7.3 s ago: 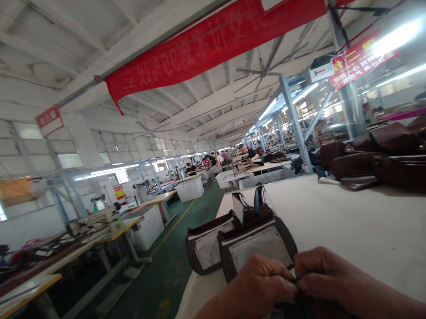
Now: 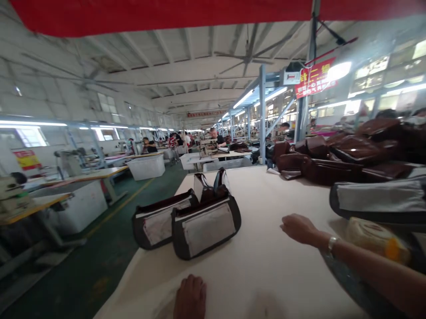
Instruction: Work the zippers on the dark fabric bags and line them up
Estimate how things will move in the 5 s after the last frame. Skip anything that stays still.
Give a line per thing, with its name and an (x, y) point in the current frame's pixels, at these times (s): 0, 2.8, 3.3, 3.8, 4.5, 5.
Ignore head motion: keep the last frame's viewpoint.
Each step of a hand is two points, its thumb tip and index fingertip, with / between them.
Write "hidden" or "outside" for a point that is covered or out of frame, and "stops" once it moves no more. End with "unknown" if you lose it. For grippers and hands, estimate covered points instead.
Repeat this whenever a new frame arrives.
dark bag with grey lining pocket: (206, 228) (206, 228) (206, 228) (228, 267) (224, 243) (252, 248)

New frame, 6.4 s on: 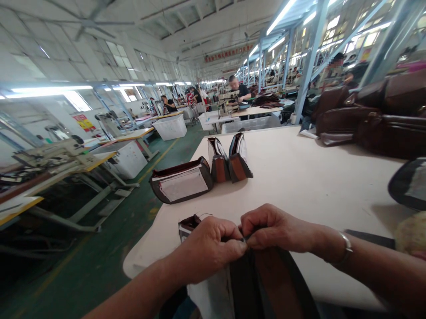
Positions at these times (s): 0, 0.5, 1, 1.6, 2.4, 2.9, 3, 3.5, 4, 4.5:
dark bag with grey lining pocket: (245, 273) (247, 275) (243, 280) (250, 278) (237, 269) (240, 277) (240, 276) (240, 273) stops
left hand: (244, 248)/(237, 257) (241, 248)/(247, 260) (249, 257)/(239, 269) (236, 269)/(236, 280) (213, 264)/(196, 281) (213, 286)/(214, 282) (215, 285)/(211, 286) (218, 284)/(212, 280) (220, 277)/(216, 277) (220, 282)/(218, 278)
right hand: (248, 247)/(252, 248) (257, 246)/(255, 247) (265, 253)/(255, 255) (255, 257)/(254, 256) (246, 246)/(249, 247) (234, 288)/(234, 277) (232, 281)/(235, 276) (235, 266)/(225, 261) (239, 257)/(226, 262) (231, 280)/(233, 261)

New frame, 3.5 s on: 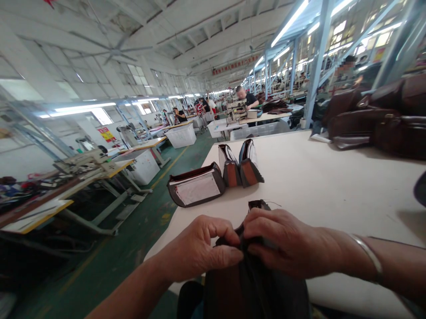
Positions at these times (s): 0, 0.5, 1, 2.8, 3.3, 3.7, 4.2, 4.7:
dark bag with grey lining pocket: (256, 273) (261, 267) (260, 268) hidden hidden hidden (254, 269) (261, 243)

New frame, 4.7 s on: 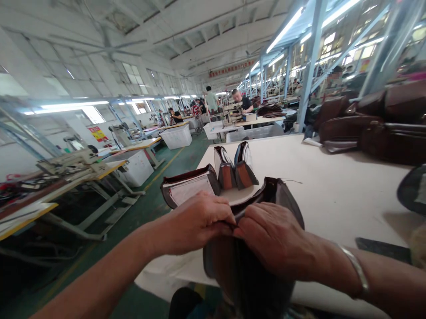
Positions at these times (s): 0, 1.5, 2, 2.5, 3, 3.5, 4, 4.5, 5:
dark bag with grey lining pocket: (254, 248) (255, 264) (250, 262) (254, 266) (254, 269) (256, 274) (265, 277) (265, 271) (239, 262)
left hand: (230, 231)/(233, 234) (241, 259)/(252, 256) (250, 258)/(244, 259) (255, 262)/(244, 258) (242, 255)/(247, 263) (256, 254)/(249, 270) (252, 266)/(248, 275) (245, 261)/(241, 272) (216, 237)/(219, 240)
right hand: (238, 235)/(244, 243) (265, 264)/(267, 247) (256, 257)/(261, 248) (256, 256)/(261, 251) (258, 252)/(259, 248) (274, 262)/(265, 271) (262, 249)/(269, 257) (263, 253)/(254, 249) (257, 305)/(240, 244)

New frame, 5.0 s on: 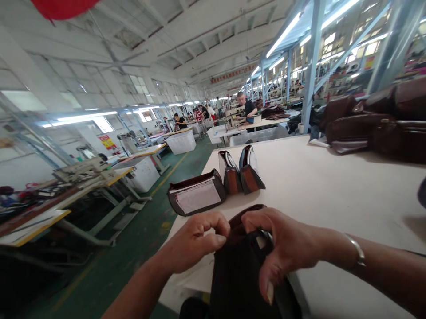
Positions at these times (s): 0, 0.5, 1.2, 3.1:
dark bag with grey lining pocket: (252, 270) (248, 279) (255, 273) (246, 245)
left hand: (227, 244)/(229, 247) (242, 270)/(244, 268) (250, 263)/(242, 270) (248, 280)/(231, 284)
right hand: (273, 317)/(251, 251) (256, 307)/(252, 256) (252, 265)/(255, 259) (247, 271)/(255, 277)

